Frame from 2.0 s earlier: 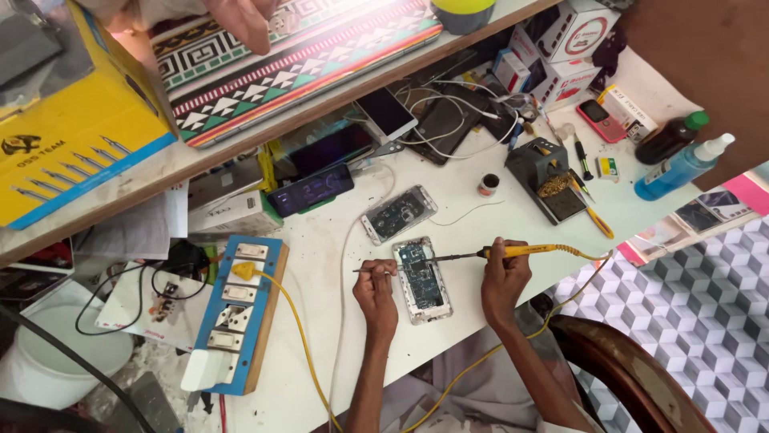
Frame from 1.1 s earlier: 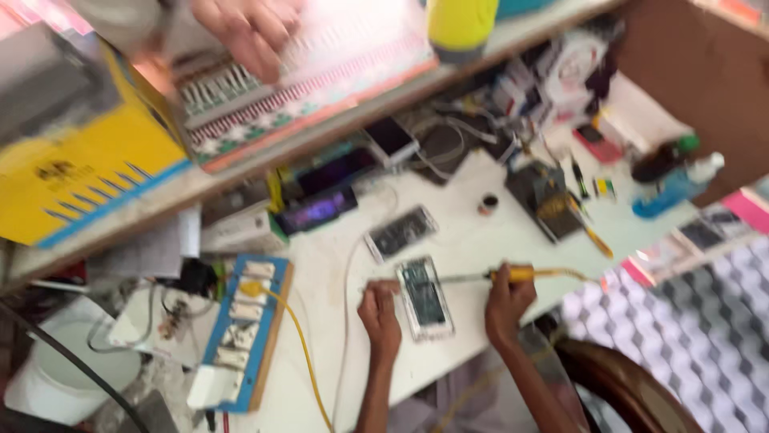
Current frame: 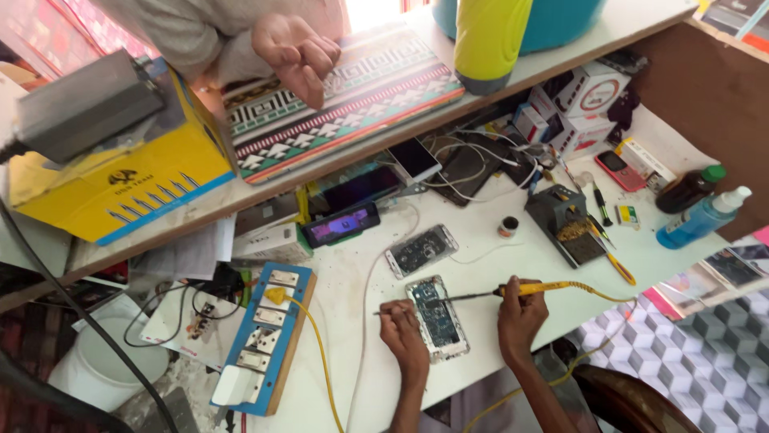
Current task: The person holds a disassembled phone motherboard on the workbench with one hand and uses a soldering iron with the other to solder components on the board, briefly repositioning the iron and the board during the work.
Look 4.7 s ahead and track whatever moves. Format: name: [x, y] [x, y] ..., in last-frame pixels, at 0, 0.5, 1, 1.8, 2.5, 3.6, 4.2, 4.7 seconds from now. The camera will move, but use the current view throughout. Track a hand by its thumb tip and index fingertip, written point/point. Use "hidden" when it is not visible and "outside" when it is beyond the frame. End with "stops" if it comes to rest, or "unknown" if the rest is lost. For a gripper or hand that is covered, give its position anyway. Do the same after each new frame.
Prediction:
yellow soldering iron: [517, 290] [521, 291] [521, 288] [520, 293] [527, 297] [529, 295] [529, 301] [522, 309]
thin metal tweezers: [395, 312] [389, 310] [373, 274] [393, 296] [401, 303] [398, 301] [393, 302] [391, 304]
left hand: [396, 305]/[408, 309] [384, 303]/[397, 306] [363, 270]/[380, 268] [396, 294]/[402, 298] [401, 300]/[410, 304] [401, 298]/[408, 301] [396, 297]/[404, 300] [394, 300]/[402, 304]
right hand: [513, 278]/[509, 287] [515, 280]/[512, 290] [513, 277]/[509, 288] [514, 283]/[510, 295] [519, 285]/[516, 296] [522, 282]/[519, 293] [522, 289]/[520, 300] [513, 295]/[514, 305]

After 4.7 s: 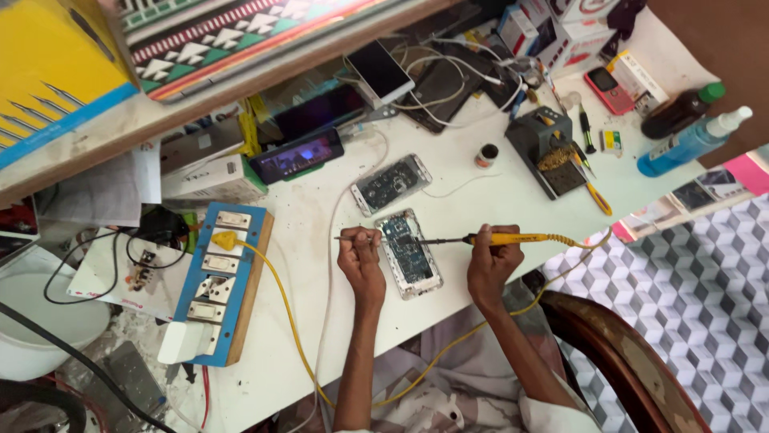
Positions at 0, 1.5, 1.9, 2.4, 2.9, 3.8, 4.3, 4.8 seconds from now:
right hand: [485, 225]/[484, 235] [487, 214]/[484, 226] [493, 215]/[490, 227] [486, 216]/[482, 228] [494, 213]/[489, 224] stops

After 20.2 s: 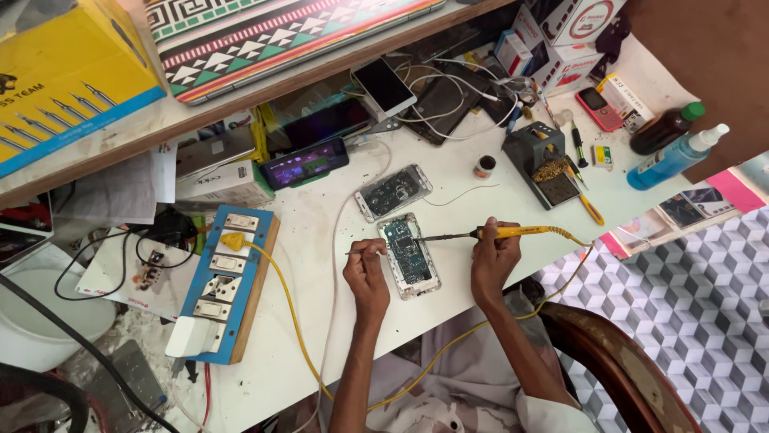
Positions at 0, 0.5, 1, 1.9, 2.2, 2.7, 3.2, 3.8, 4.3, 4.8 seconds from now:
left hand: [370, 248]/[381, 249] [370, 249]/[379, 252] [371, 251]/[380, 252] [367, 248]/[376, 250] [368, 247]/[377, 250] [369, 247]/[378, 249] [369, 247]/[379, 248] [365, 246]/[373, 249] [364, 243]/[373, 246] [369, 237]/[371, 223]

